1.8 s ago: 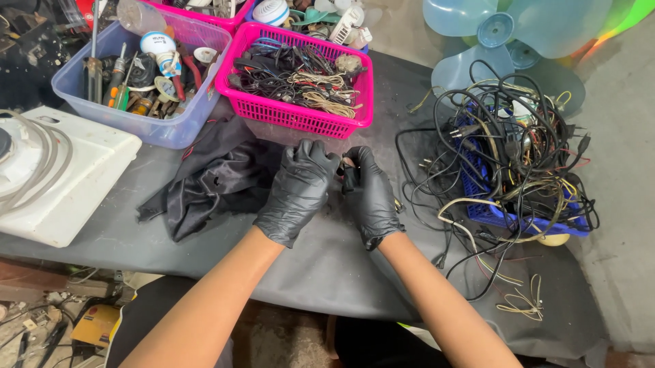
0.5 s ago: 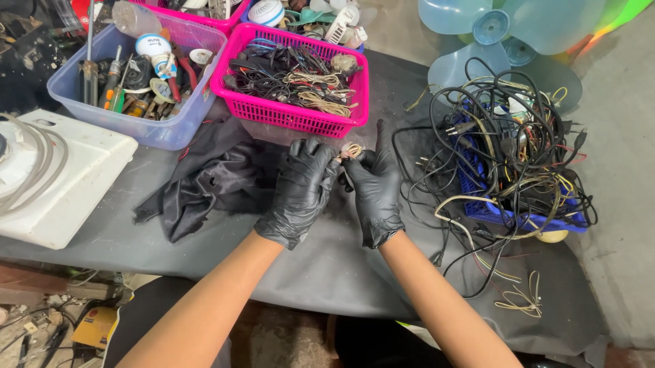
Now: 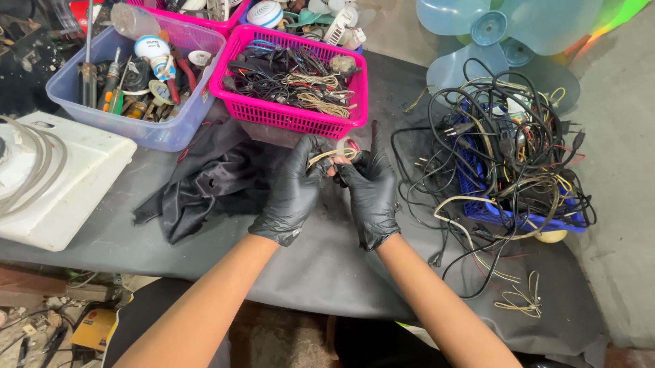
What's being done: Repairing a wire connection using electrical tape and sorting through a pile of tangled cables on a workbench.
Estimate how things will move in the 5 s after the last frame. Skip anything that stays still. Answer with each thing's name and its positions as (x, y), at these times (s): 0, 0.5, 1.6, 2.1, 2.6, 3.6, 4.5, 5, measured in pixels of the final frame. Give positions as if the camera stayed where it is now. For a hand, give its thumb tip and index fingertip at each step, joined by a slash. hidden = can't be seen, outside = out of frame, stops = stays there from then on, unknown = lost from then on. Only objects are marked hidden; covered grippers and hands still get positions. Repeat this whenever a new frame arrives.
small beige wire bundle: (334, 154) (336, 157) (333, 169) (340, 172) (341, 174) hidden (317, 138) (325, 143)
thin roll of tape: (348, 149) (349, 146) (349, 146) (346, 146) (345, 141) (334, 135) (329, 165) (328, 175)
left hand: (343, 156)/(342, 152) (336, 160)/(341, 158) (340, 171)/(344, 172) (339, 167)/(339, 168) (332, 178)/(331, 178) (322, 175)/(329, 179) (309, 139)/(310, 150) (317, 136)/(319, 143)
right hand: (331, 146)/(339, 147) (330, 145)/(333, 147) (342, 145)/(350, 131) (341, 148)/(349, 129) (338, 149)/(348, 123) (322, 158)/(338, 127) (316, 181)/(321, 184) (305, 203)/(307, 190)

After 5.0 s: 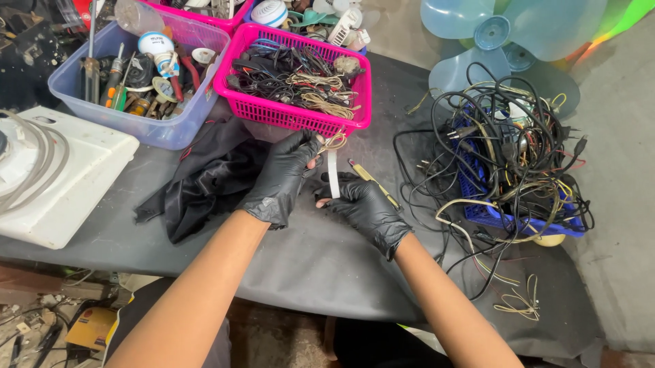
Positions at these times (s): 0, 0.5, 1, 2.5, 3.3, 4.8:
small beige wire bundle: (330, 144) (347, 164) (345, 176) (324, 157) (330, 151) (334, 160)
thin roll of tape: (333, 176) (343, 172) (353, 140) (348, 144) (334, 178) (343, 184)
left hand: (322, 137)/(324, 144) (342, 159)/(341, 166) (335, 182)/(337, 183) (323, 144)/(323, 159) (335, 143)/(334, 154) (352, 167)/(355, 150)
right hand: (309, 204)/(311, 191) (342, 140)/(331, 141) (342, 144)/(339, 140) (345, 164)/(343, 163) (337, 177)/(340, 175) (348, 156)/(351, 149)

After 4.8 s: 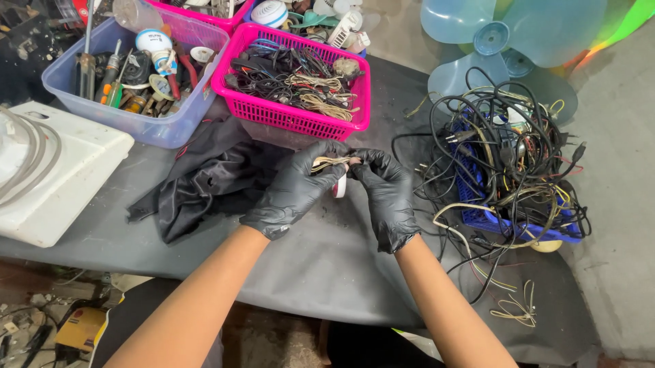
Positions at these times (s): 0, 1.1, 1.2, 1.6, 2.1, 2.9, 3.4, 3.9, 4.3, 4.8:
thin roll of tape: (340, 185) (329, 183) (334, 183) (348, 196) (352, 190) (340, 188) (345, 181) (329, 179) (332, 183) (337, 180)
yellow utility knife: hidden hidden hidden hidden hidden hidden (375, 194) (371, 179) stops
left hand: (350, 169)/(352, 152) (337, 161)/(338, 156) (341, 157)/(338, 150) (337, 164)/(337, 167) (335, 181)/(334, 175) (334, 166)/(337, 164) (335, 168)/(338, 164) (324, 163)/(323, 159) (332, 166)/(330, 162) (322, 168)/(321, 166)
right hand: (346, 157)/(349, 151) (328, 172)/(340, 158) (326, 171)/(338, 165) (331, 174)/(341, 172) (344, 174)/(349, 171) (336, 174)/(342, 170) (359, 163)/(361, 161) (375, 190)/(377, 165) (345, 170)/(352, 170) (333, 174)/(340, 172)

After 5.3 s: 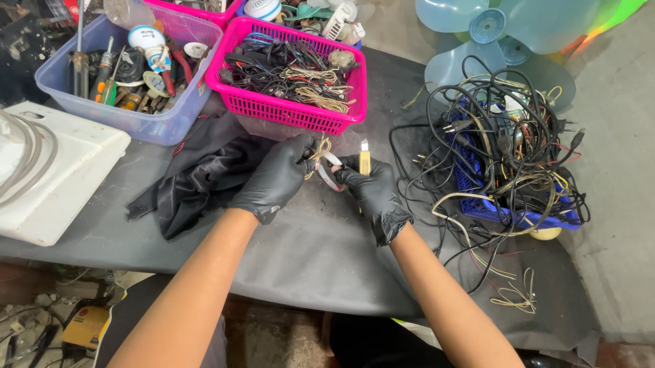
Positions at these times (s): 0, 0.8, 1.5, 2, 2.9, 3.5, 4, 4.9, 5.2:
small beige wire bundle: (319, 153) (320, 152) (318, 149) (318, 150) (322, 152) (326, 147) (326, 143) (320, 137) (321, 139)
thin roll of tape: (331, 173) (328, 174) (329, 174) (328, 173) (326, 182) (328, 180) (325, 176) (314, 168) (313, 169)
yellow utility knife: (364, 168) (367, 167) (364, 167) (363, 167) (365, 167) (367, 166) (365, 168) (355, 160) (344, 159)
left hand: (327, 164)/(323, 151) (328, 150)/(332, 144) (320, 162)/(320, 152) (318, 162)/(314, 153) (320, 168)/(322, 158) (319, 152)/(320, 169) (312, 140)/(310, 145) (311, 136)/(303, 134) (312, 138)/(305, 135)
right hand: (332, 168)/(337, 161) (334, 167)/(337, 160) (329, 165)/(333, 160) (326, 168)/(330, 162) (334, 164)/(338, 161) (339, 157)/(340, 158) (335, 160)/(337, 156) (343, 165)/(345, 155) (347, 161)/(347, 160)

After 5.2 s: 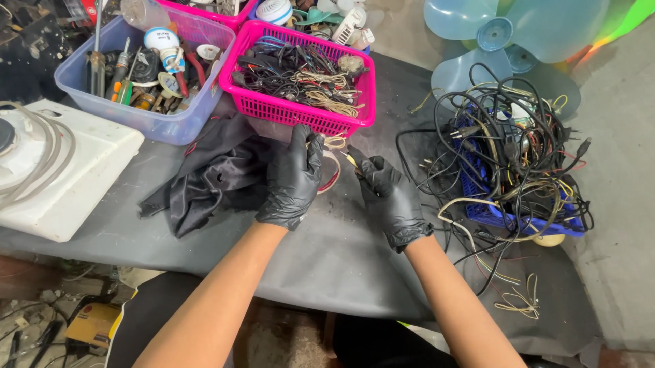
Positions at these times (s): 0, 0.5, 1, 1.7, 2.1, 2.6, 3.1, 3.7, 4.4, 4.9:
small beige wire bundle: (332, 142) (334, 144) (330, 140) (334, 144) (335, 145) (327, 133) (338, 139) (343, 152) (353, 168) (355, 164)
thin roll of tape: (323, 172) (322, 172) (323, 171) (325, 174) (325, 176) (321, 176) (327, 177) (341, 183) stops
yellow utility knife: (353, 163) (345, 161) (353, 157) (346, 162) (346, 163) (370, 164) hidden hidden hidden hidden
left hand: (322, 141)/(316, 138) (323, 142)/(315, 139) (318, 140)/(313, 137) (324, 140)/(318, 139) (323, 138)/(318, 134) (318, 138)/(313, 135) (328, 144)/(324, 136) (334, 150)/(326, 141) (333, 162)/(327, 166) (347, 150)/(348, 164)
right hand: (357, 164)/(356, 163) (348, 167)/(356, 172) (356, 157)/(369, 165) (358, 167)/(359, 172) (357, 172)/(361, 170) (363, 173)/(366, 157) (330, 176)/(333, 170) (352, 163)/(363, 136) (345, 162)/(338, 148) (330, 165)/(344, 148)

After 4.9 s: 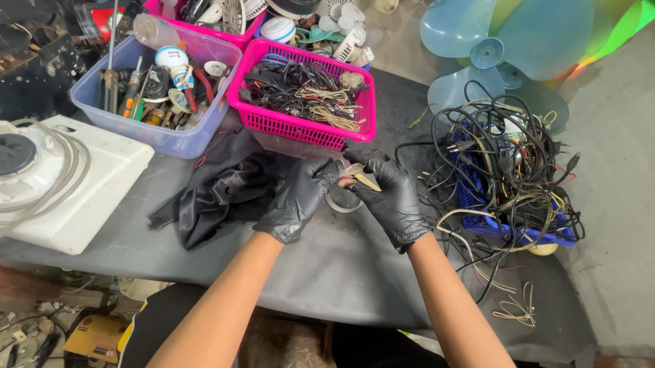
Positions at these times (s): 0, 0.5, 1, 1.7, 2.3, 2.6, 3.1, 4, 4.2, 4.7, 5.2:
small beige wire bundle: (359, 178) (334, 158) (323, 159) (330, 162) (332, 163) (333, 174) (338, 108) (322, 78) stops
left hand: (351, 165)/(351, 177) (333, 161)/(336, 157) (334, 154)/(333, 168) (335, 147)/(331, 164) (328, 154)/(331, 159) (322, 163)/(327, 164) (306, 149)/(300, 109) (318, 118)/(316, 89) (314, 119)/(319, 87) (371, 129)/(384, 111) (514, 168)/(534, 128)
right hand: (335, 178)/(349, 162) (334, 162)/(338, 160) (338, 164)/(331, 157) (337, 168)/(333, 159) (340, 168)/(335, 164) (331, 187)/(328, 156) (354, 128)/(346, 113) (320, 108)/(316, 91) (323, 102)/(318, 78) (400, 114)/(406, 86) (526, 138)/(541, 128)

